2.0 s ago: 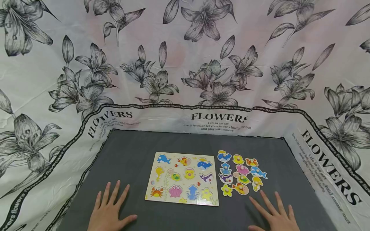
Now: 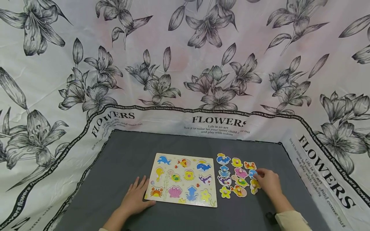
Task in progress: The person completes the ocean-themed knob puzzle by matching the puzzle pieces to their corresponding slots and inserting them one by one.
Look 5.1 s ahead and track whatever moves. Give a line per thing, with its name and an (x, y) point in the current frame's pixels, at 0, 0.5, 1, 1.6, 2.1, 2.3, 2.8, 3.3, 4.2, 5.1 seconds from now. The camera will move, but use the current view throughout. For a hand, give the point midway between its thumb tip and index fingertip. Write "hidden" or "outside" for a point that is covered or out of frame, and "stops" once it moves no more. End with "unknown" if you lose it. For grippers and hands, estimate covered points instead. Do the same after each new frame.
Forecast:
light blue dolphin puzzle piece: (254, 174) (253, 174) (254, 173) (244, 166) (232, 163) (228, 162) (220, 160) (210, 157) (192, 157) (176, 154)
right hand: (257, 172) (257, 172) (258, 171) (246, 165) (235, 162) (232, 161) (223, 158) (214, 156) (195, 157) (179, 154)

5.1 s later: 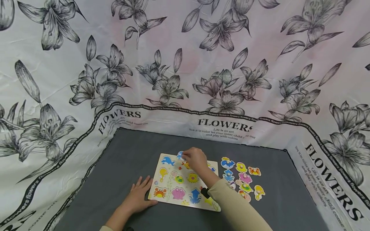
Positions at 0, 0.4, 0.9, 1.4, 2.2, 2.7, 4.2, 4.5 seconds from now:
light blue dolphin puzzle piece: (182, 155) (175, 155) (169, 157) (165, 160) (165, 160) (168, 160) stops
right hand: (185, 155) (178, 155) (172, 155) (169, 158) (169, 159) (176, 153) (237, 177) (244, 184)

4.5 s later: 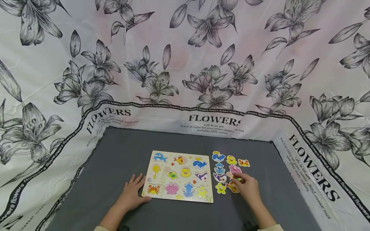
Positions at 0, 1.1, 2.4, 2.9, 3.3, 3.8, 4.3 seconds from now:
orange and yellow fish puzzle piece: (232, 187) (232, 186) (202, 158) (189, 155) (180, 157) (178, 159) (178, 159)
right hand: (234, 176) (234, 185) (204, 157) (192, 153) (183, 154) (181, 157) (181, 158)

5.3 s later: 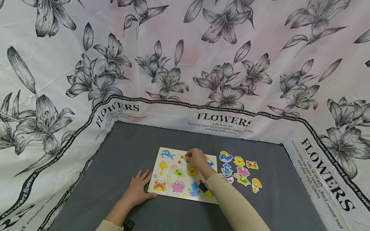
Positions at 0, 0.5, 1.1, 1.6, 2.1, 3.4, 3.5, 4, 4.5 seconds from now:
dark blue spouting whale puzzle piece: (225, 157) (225, 157) (225, 157) (225, 157) (219, 156) (206, 163) stops
right hand: (189, 157) (212, 145) (229, 153) (228, 155) (221, 154) (208, 161) (208, 161) (224, 159) (255, 179)

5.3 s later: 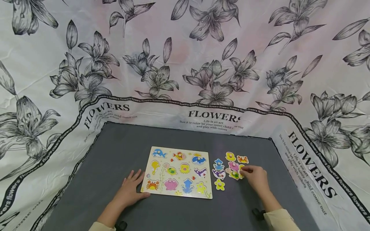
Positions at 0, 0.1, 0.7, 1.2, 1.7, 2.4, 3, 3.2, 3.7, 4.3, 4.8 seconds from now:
yellow seahorse puzzle piece: (242, 170) (235, 167) (177, 157) (156, 167) stops
green turtle puzzle piece: (235, 175) (235, 175) (235, 175) (235, 175) (235, 175) (235, 175) (233, 174) (232, 174) (223, 167) (170, 168) (169, 170)
right hand: (242, 169) (236, 165) (179, 156) (157, 165) (155, 167) (190, 151) (233, 170) (234, 172) (225, 165) (175, 168) (171, 167)

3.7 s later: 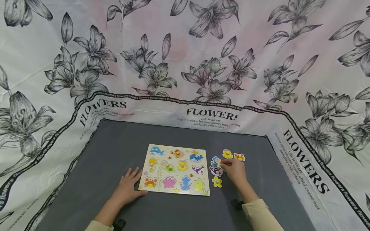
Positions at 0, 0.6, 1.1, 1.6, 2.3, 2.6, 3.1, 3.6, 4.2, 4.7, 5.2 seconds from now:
green turtle puzzle piece: (220, 164) (168, 166) stops
round yellow sea creature puzzle piece: (227, 154) (227, 154) (227, 154) (227, 154) (227, 154) (226, 154) (199, 157) (182, 165) stops
purple and white whale puzzle piece: (216, 171) (216, 171) (216, 171) (216, 171) (216, 171) (216, 171) (216, 171) (216, 171) (215, 171) (214, 171) (196, 169)
right hand: (223, 163) (172, 165) (169, 165) (203, 153) (231, 151) (229, 150) (201, 154) (183, 164) (203, 162) (218, 170) (201, 169)

